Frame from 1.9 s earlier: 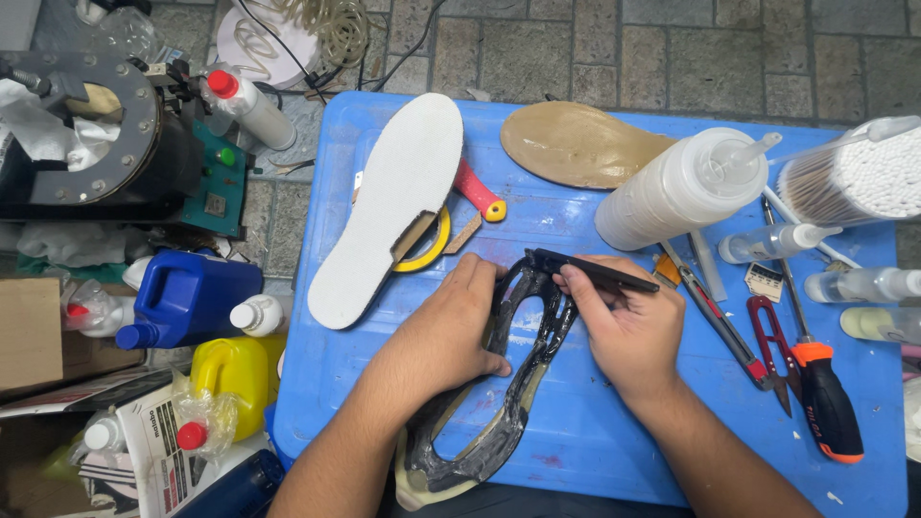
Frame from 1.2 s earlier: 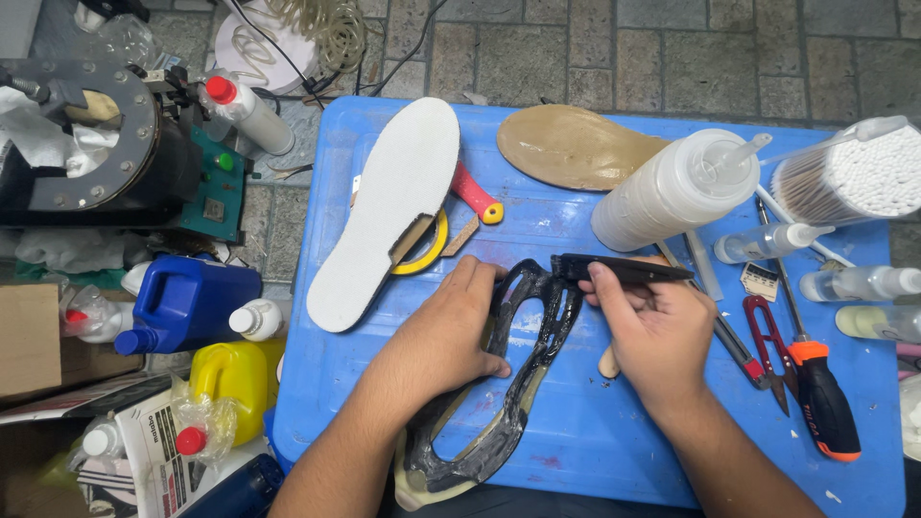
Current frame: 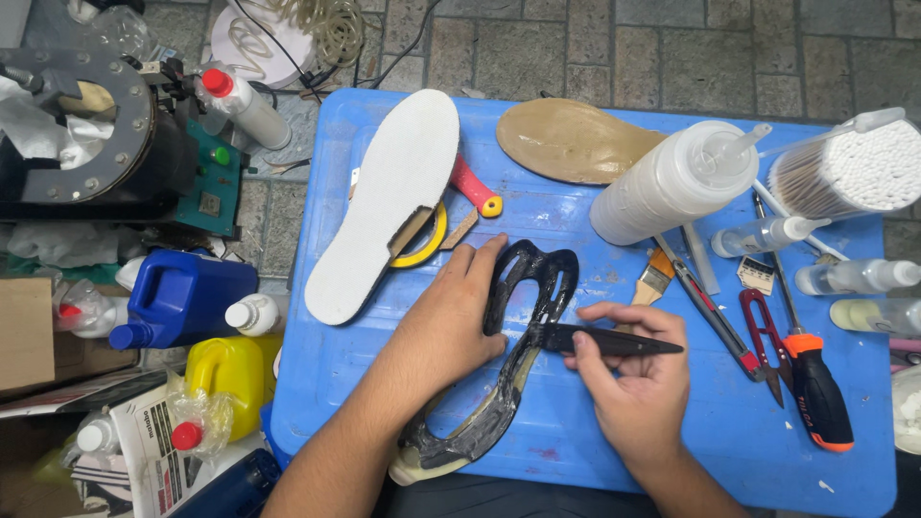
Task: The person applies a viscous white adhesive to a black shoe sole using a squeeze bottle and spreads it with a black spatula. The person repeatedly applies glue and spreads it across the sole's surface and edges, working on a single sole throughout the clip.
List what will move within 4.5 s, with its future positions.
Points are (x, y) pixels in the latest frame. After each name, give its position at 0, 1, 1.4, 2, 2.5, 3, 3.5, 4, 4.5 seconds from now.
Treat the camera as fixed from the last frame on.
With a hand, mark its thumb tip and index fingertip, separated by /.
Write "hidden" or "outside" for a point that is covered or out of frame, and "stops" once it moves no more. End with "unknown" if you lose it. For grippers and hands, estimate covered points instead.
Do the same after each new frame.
black shoe sole with cut-out center: (495, 360) (496, 358) (496, 353) (509, 338) (504, 333) stops
black brush-like spatula: (604, 341) (622, 325) (602, 352) (665, 330) (654, 278) (691, 316) (667, 310) (666, 316) (663, 328)
white glue squeeze bottle: (668, 186) (668, 186) (668, 186) (668, 186) (670, 180) (692, 236) (660, 238) (656, 248) (649, 265)
left hand: (498, 348)/(500, 236) (498, 349)/(502, 236) (502, 332)/(492, 225) (515, 292)/(471, 203) (510, 302)/(473, 210) (507, 308)/(476, 211) (511, 310)/(470, 208) stops
right hand: (583, 342)/(622, 316) (596, 322)/(626, 306) (580, 353)/(609, 336) (715, 253)/(670, 259) (719, 179)/(614, 177) (657, 265)/(665, 242) (616, 271)/(656, 238) (615, 279)/(654, 250) (610, 298)/(645, 268)

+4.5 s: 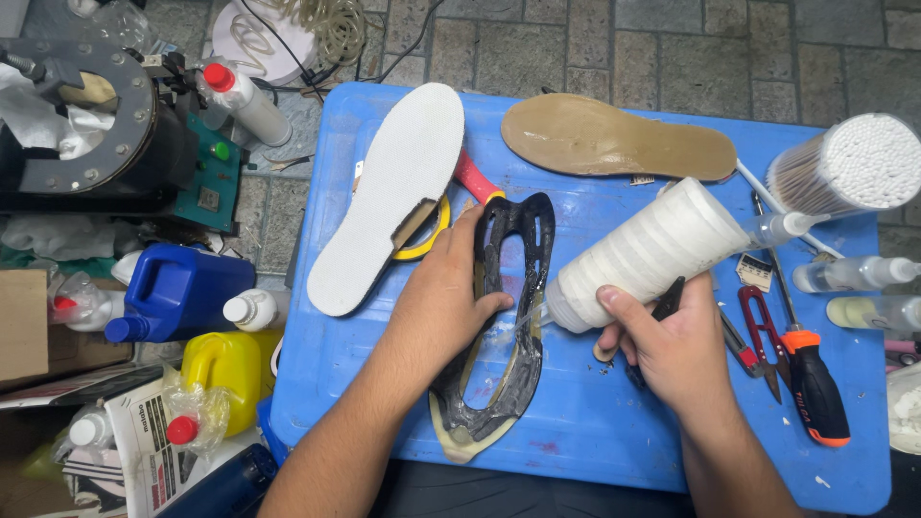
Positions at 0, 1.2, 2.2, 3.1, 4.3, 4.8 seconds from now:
black brush-like spatula: (659, 319) (664, 351) (662, 355) (640, 292) (606, 308) (605, 328)
white glue squeeze bottle: (646, 256) (644, 293) (648, 292) (651, 187) (632, 187) (632, 187)
right hand: (607, 289)/(642, 261) (602, 335)/(641, 291) (613, 329)/(644, 292) (695, 186)/(615, 184) (596, 313)/(595, 296) (592, 327)/(591, 316)

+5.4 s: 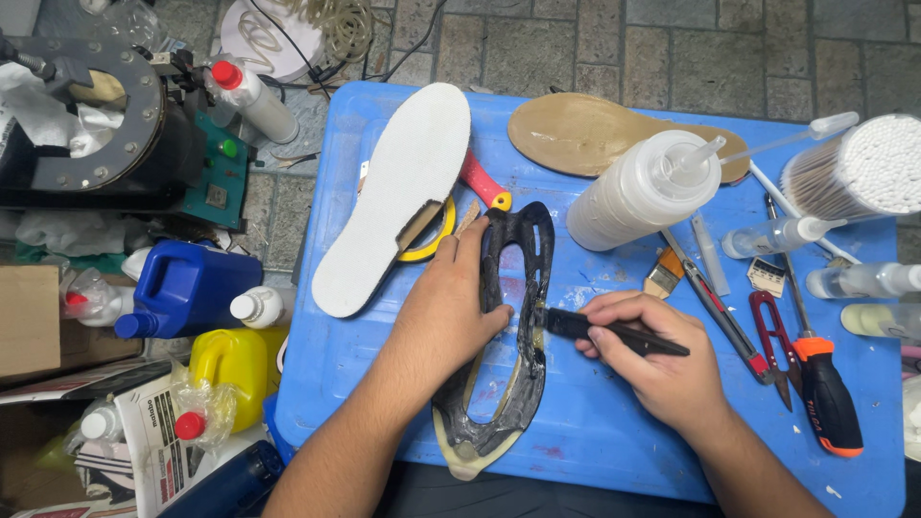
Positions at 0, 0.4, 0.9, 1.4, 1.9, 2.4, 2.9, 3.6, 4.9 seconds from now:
black brush-like spatula: (613, 334) (615, 346) (615, 355) (617, 355) (610, 358) (588, 343) (590, 368) (589, 386) (622, 323)
left hand: (507, 318)/(478, 217) (508, 318)/(479, 217) (508, 319)/(481, 218) (508, 319)/(479, 218) (507, 314)/(458, 206) (504, 317)/(457, 205) (504, 316)/(459, 206) (506, 319)/(461, 208) (505, 322)/(476, 223)
right hand: (600, 337)/(597, 326) (602, 351)/(599, 341) (601, 360)/(598, 350) (601, 369)/(599, 348) (590, 365)/(604, 360) (567, 347)/(591, 338) (568, 378)/(591, 364) (562, 394)/(581, 378) (695, 256)/(611, 246)

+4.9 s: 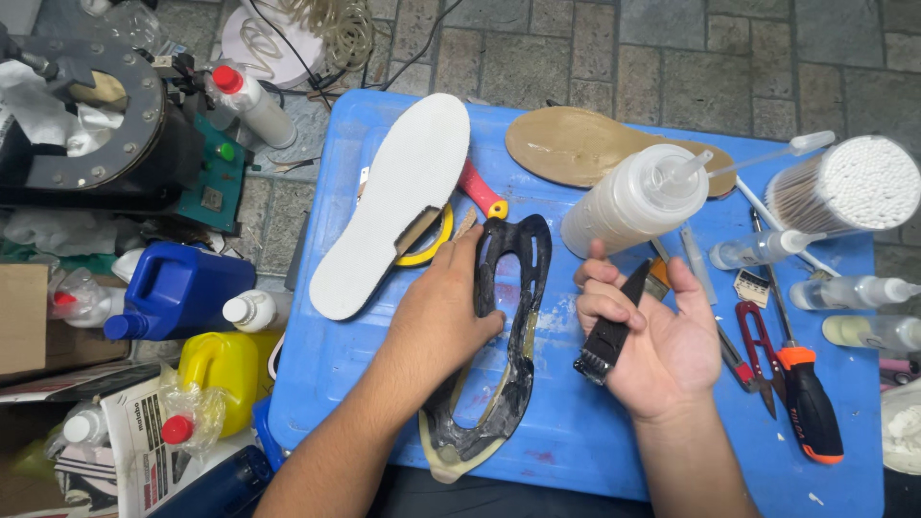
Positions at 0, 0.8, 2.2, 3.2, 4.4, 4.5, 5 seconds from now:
black brush-like spatula: (613, 325) (649, 313) (574, 320) (603, 306) (650, 317) (646, 300) (663, 315)
white glue squeeze bottle: (632, 203) (675, 220) (691, 201) (691, 201) (691, 201) (693, 199) (668, 242)
right hand: (684, 261)/(604, 249) (714, 223)/(633, 213) (569, 335)/(567, 321) (590, 316)/(595, 304) (740, 240)/(611, 237) (742, 219)/(592, 220) (719, 236)/(662, 230)

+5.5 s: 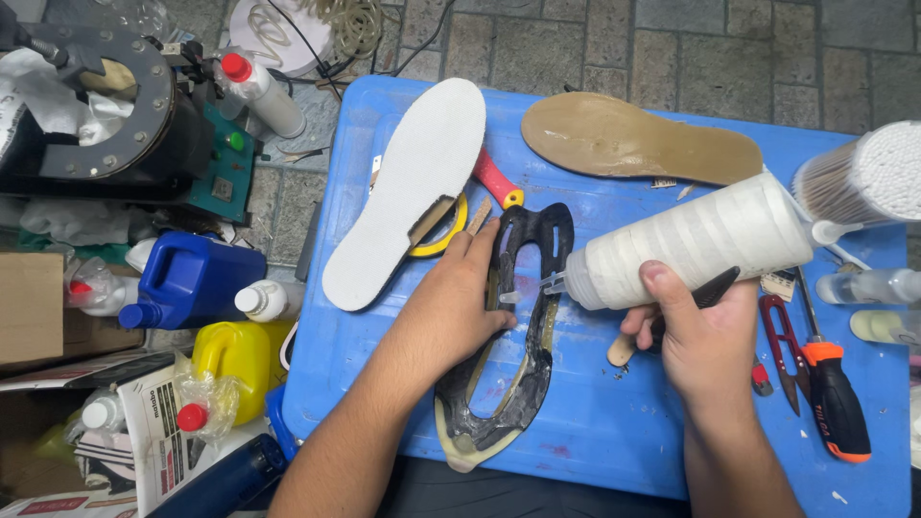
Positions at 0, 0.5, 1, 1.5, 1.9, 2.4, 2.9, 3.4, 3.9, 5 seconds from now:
black brush-like spatula: (691, 304) (682, 308) (677, 329) (675, 357) (674, 383) (658, 407) (668, 394) (665, 384) (647, 280) (624, 326)
white glue squeeze bottle: (686, 245) (679, 246) (665, 274) (658, 304) (655, 330) (638, 358) (655, 331) (684, 277) (678, 186) (682, 186)
left hand: (514, 329)/(491, 216) (508, 331)/(494, 218) (493, 321)/(497, 220) (491, 311)/(499, 224) (493, 310)/(499, 223) (497, 312)/(501, 224) (502, 305)/(499, 225) (507, 318)/(500, 223) (512, 336)/(491, 198) (508, 340)/(501, 201)
right hand: (655, 263)/(674, 243) (645, 269)/(663, 252) (634, 295)/(652, 276) (627, 332)/(650, 305) (622, 362)/(635, 340) (606, 390)/(617, 370) (679, 339)/(633, 339) (733, 258)/(638, 268) (706, 190)/(622, 206) (602, 340)/(606, 320)

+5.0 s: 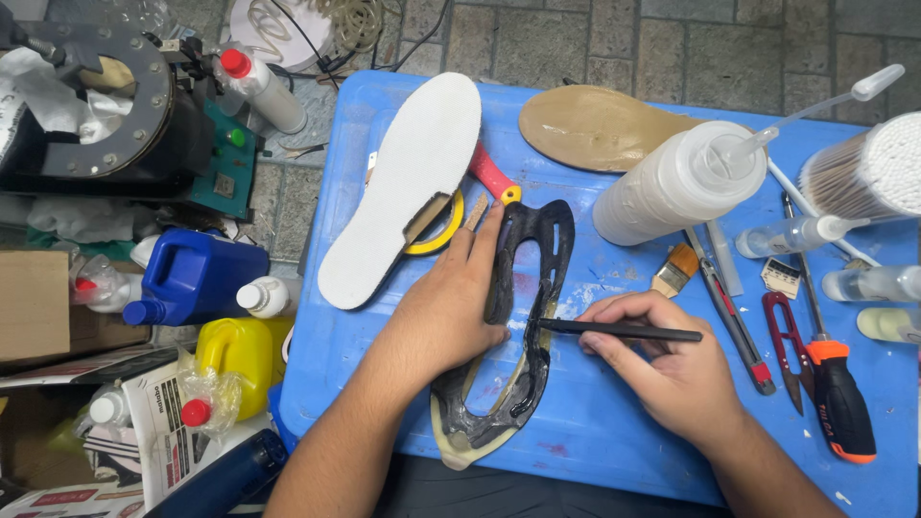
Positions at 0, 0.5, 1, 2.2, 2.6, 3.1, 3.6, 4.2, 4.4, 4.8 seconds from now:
black brush-like spatula: (619, 329) (586, 299) (571, 358) (584, 377) (592, 368) (588, 399) (589, 413) (551, 371) (545, 373) (529, 384)
right hand: (597, 344)/(601, 323) (574, 316)/(586, 301) (581, 361)/(564, 334) (590, 390)/(571, 366) (597, 379)/(579, 353) (585, 395)/(573, 376) (590, 425)/(578, 405) (561, 382)/(541, 353) (560, 372)/(529, 333) (547, 388)/(513, 356)

